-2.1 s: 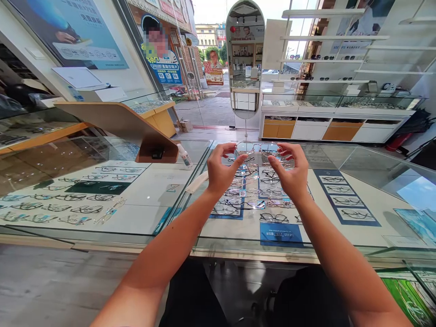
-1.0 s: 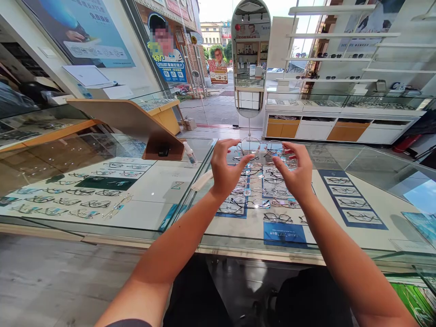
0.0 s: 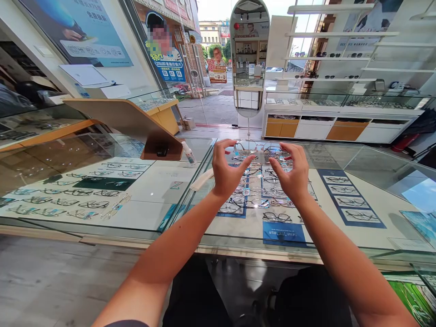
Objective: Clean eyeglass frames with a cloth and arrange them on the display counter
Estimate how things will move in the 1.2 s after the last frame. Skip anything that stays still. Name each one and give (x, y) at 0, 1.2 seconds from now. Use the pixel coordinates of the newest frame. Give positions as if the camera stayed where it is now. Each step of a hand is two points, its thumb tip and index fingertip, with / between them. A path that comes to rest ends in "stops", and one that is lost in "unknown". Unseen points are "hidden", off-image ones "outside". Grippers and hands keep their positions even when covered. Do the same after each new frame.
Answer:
right hand: (272, 159)/(278, 146) (284, 150)/(280, 148)

